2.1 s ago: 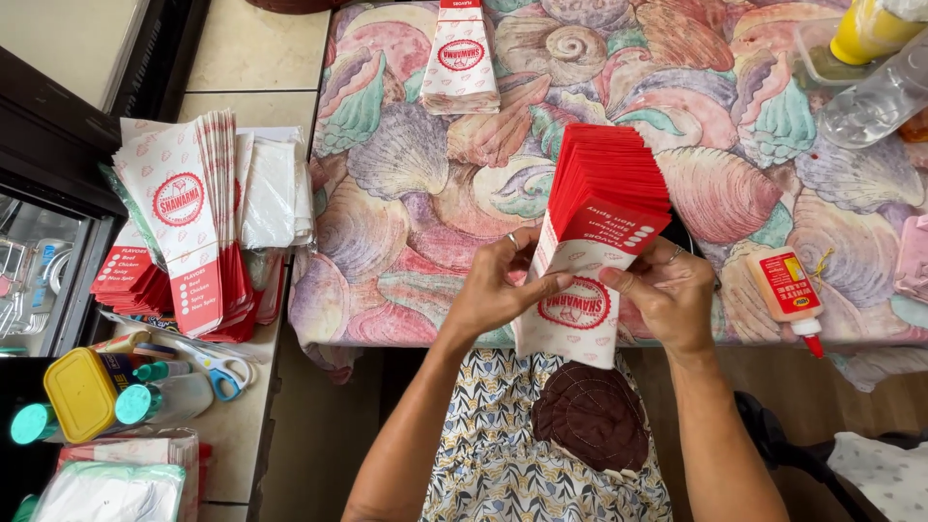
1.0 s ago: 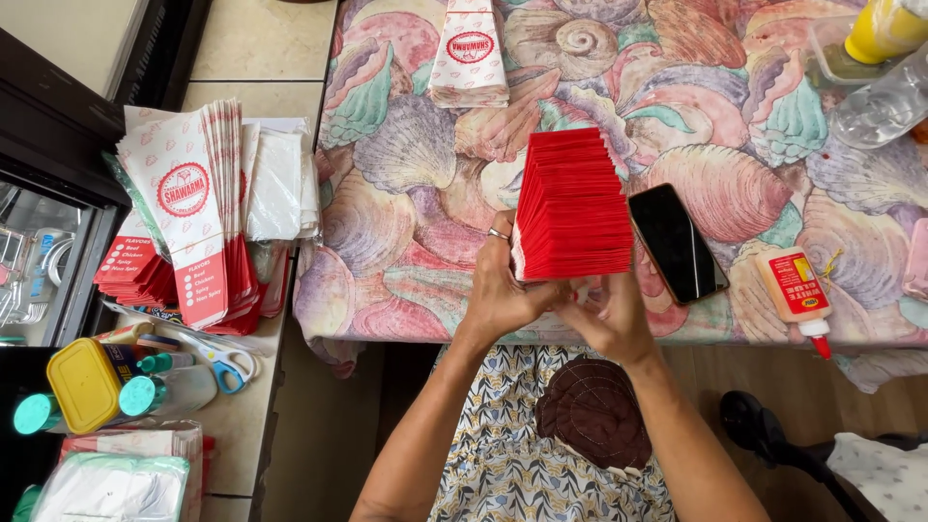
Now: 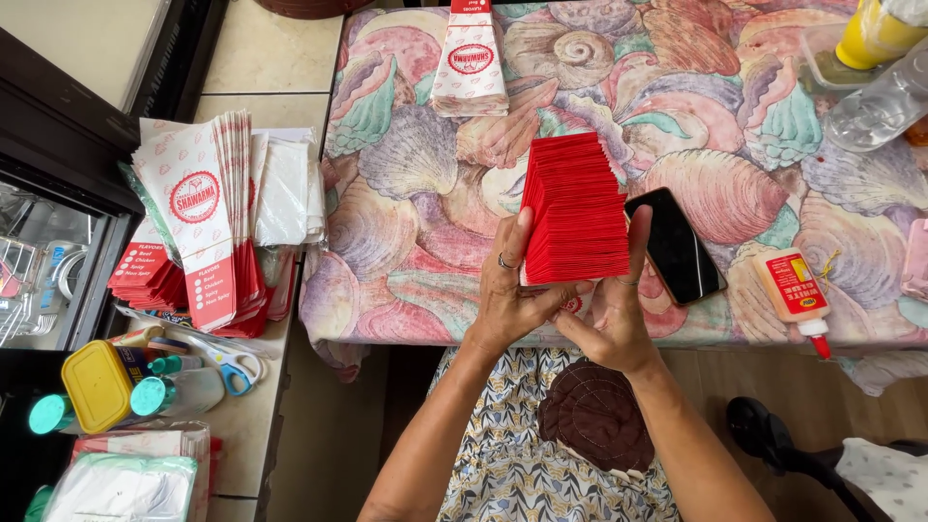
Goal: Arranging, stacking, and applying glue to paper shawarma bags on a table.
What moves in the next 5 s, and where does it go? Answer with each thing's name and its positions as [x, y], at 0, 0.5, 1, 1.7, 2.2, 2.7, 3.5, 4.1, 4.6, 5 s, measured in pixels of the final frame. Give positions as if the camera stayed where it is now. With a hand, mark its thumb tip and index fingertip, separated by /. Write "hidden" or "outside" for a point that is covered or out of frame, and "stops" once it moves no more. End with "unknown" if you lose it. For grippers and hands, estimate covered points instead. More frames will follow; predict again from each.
thick stack of red and white shawarma bags: [574, 222] [571, 223] [536, 257] [574, 310] [549, 326] [513, 307] [526, 323] [525, 325] [529, 326] [539, 327]
yellow rubber band: [829, 264] [829, 264] [829, 264] [829, 264] [829, 264] [831, 265] [759, 252] [649, 301] [641, 296] [682, 277]
left hand: [584, 281]/[523, 206] [577, 288]/[491, 211] [573, 292]/[544, 241] [557, 301]/[548, 302] [548, 293]/[535, 293] [512, 296]/[493, 295] [531, 308]/[518, 285] [533, 312]/[519, 289] [541, 315]/[528, 302] [545, 325]/[535, 299]
right hand: [544, 303]/[643, 212] [551, 301]/[621, 196] [568, 307]/[583, 292] [588, 307]/[600, 302] [568, 326]/[576, 313] [820, 276]/[828, 282] [765, 257]/[767, 237] [651, 306]/[647, 292] [663, 299]/[640, 271] [651, 301]/[699, 267]

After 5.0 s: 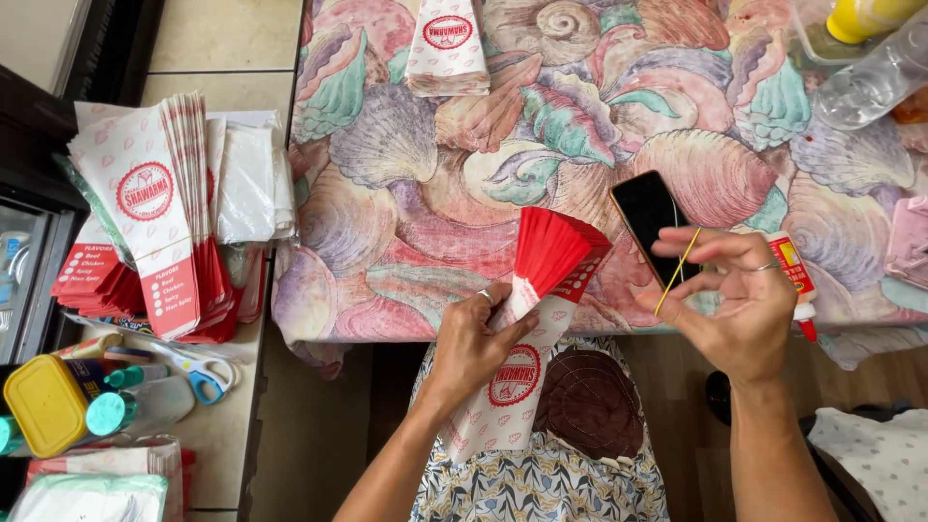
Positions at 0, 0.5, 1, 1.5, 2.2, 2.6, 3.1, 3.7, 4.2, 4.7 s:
thick stack of red and white shawarma bags: [526, 322] [545, 317] [559, 333] [559, 357] [518, 318] [558, 327] [563, 324] [528, 278] [537, 21] outside
yellow rubber band: [677, 271] [572, 247] [588, 275] [564, 296] [534, 323] [560, 331] [564, 306] [527, 264] [544, 18] outside
left hand: [533, 321]/[521, 293] [555, 334]/[567, 304] [539, 357]/[556, 359] [525, 369]/[533, 383] [524, 302]/[485, 308] [564, 324]/[527, 324] [541, 307]/[544, 297] [499, 265]/[499, 244] [460, 255]/[452, 237] [459, 250]/[452, 236]
right hand: [644, 296]/[695, 260] [566, 335]/[554, 265] [605, 340]/[589, 277] [617, 383]/[600, 273] [581, 352]/[581, 344] [584, 343]/[575, 280] [575, 296]/[600, 256] [549, 269]/[550, 249] [559, 21]/[578, 9] outside/[555, 3]

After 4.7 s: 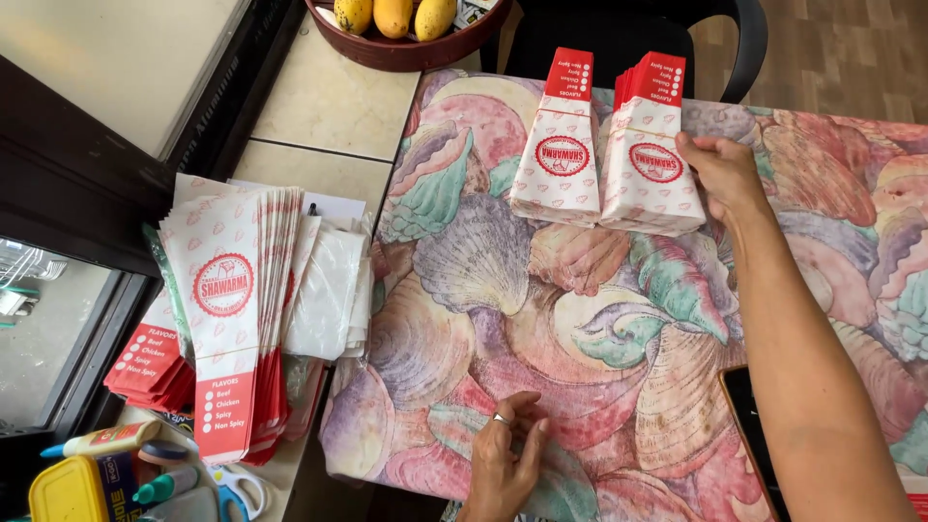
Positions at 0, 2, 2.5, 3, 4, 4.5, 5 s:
thick stack of red and white shawarma bags: [651, 149] [648, 178] stops
fanned stack of red and white shawarma bags: [229, 309] [222, 301] [232, 302] [182, 321] [579, 499] [580, 460] [582, 416]
left hand: [545, 422]/[538, 397] [286, 385]/[192, 355] [306, 361]/[183, 331] [205, 405]/[134, 375] [566, 512]/outside [574, 481]/[573, 460] [574, 453]/[563, 418]

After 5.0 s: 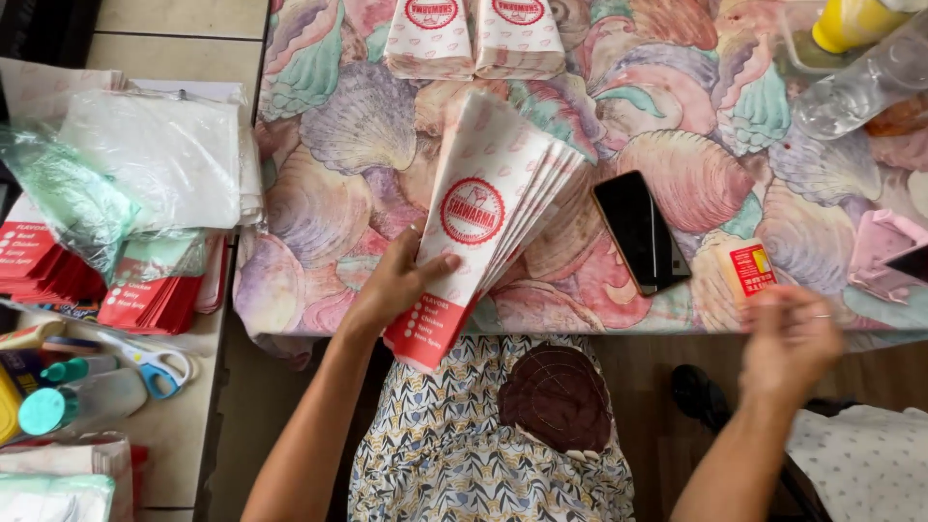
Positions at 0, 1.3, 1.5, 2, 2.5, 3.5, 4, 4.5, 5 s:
fanned stack of red and white shawarma bags: [467, 232] [478, 208] [482, 209] [520, 201] [509, 210] [507, 194] [511, 175] [543, 158] [542, 154]
black smartphone: [641, 232] [646, 221] [659, 223] [721, 209] [726, 223] stops
white glue bottle with red nozzle: [753, 273] [753, 273] [753, 273] [753, 273] [788, 286] [659, 260] [668, 259] [669, 259] [697, 254]
left hand: [459, 258]/[454, 241] [473, 273]/[441, 172] [473, 266]/[443, 175] [491, 245]/[498, 149] [497, 269]/[475, 169] [463, 244]/[498, 176] [460, 186]/[503, 169] [532, 199]/[541, 146] [515, 269]/[533, 238]
right hand: [768, 291]/[774, 292] [629, 258]/[678, 215] [638, 260]/[694, 222] [694, 240]/[753, 214] [757, 274]/[823, 274] [658, 264]/[665, 251] [672, 263]/[668, 252] [673, 262]/[669, 251] [696, 258]/[694, 251]

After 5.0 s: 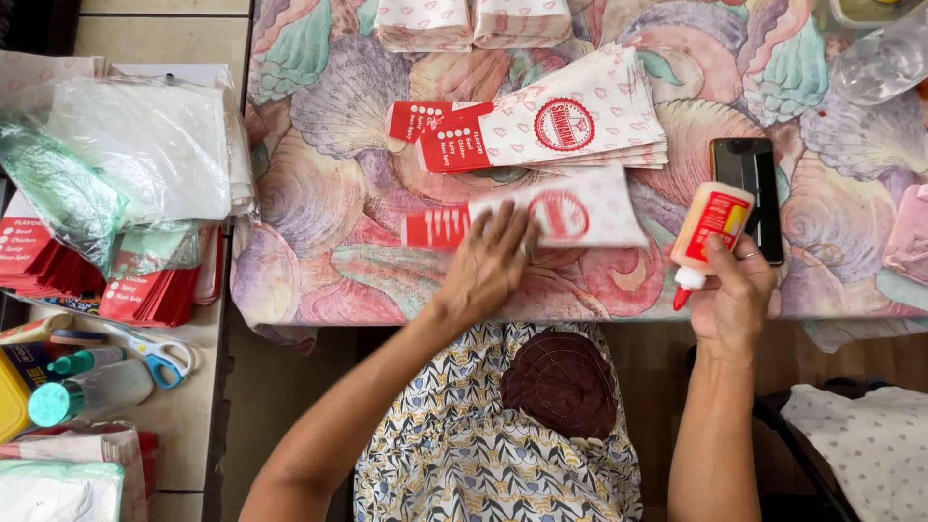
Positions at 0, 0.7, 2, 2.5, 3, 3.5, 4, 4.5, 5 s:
white glue bottle with red nozzle: [712, 235] [755, 277] [706, 276] [583, 279] [486, 281] [695, 267] [689, 272] stops
single red and white shawarma bag: [529, 216] [527, 251] [540, 248] [548, 245] [552, 246] [530, 251] [527, 249] [527, 252] [381, 220]
left hand: [516, 251]/[535, 219] [504, 282]/[529, 263] [525, 228]/[513, 232] [531, 223]/[525, 227] [532, 221]/[527, 225] [499, 255]/[533, 238] [517, 284]/[525, 251] [524, 340]/[524, 270] [353, 258]/[330, 228]
right hand: [710, 239]/[709, 231] [752, 283]/[795, 258] [693, 275]/[734, 270] [568, 284]/[610, 262] [470, 296]/[498, 269] [700, 258]/[726, 243] [545, 320]/[578, 260] [573, 323]/[615, 263] [571, 166]/[564, 125]

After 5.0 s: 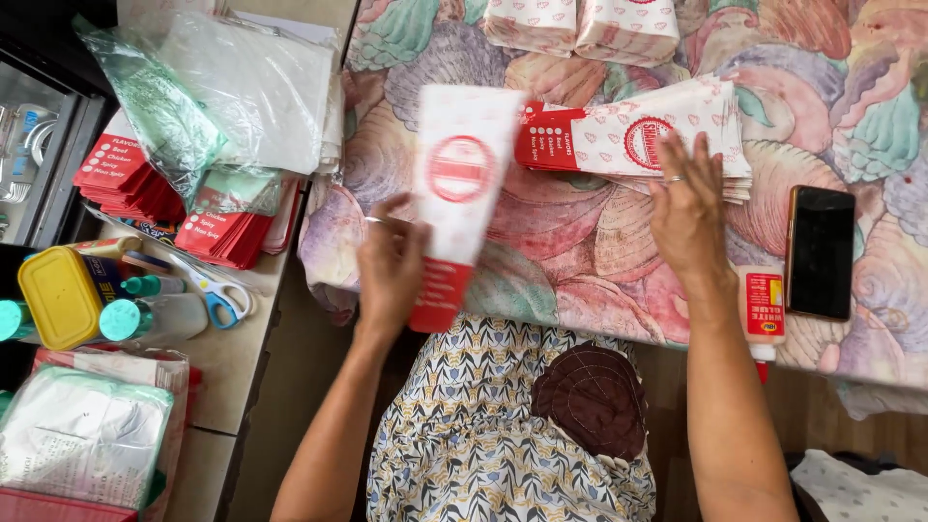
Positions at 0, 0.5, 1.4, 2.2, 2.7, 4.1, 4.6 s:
white glue bottle with red nozzle: [763, 312] [763, 312] [818, 308] [823, 324] [741, 307] [584, 270] [744, 296]
single red and white shawarma bag: [455, 203] [381, 191] stops
single red and white shawarma bag: hidden [587, 243] [592, 250] [596, 248] [599, 249] [605, 242] [596, 251]
left hand: [425, 234]/[409, 201] [493, 233]/[506, 225] [552, 276]/[551, 261] [548, 256]/[571, 245] [558, 234]/[559, 238] [583, 227]/[568, 222] [546, 269]/[544, 276]
right hand: [650, 183]/[652, 142] [606, 283]/[621, 261] [801, 303]/[838, 292] [823, 323]/[861, 310] [731, 306]/[770, 313] [576, 275]/[612, 258] [754, 295]/[780, 266]

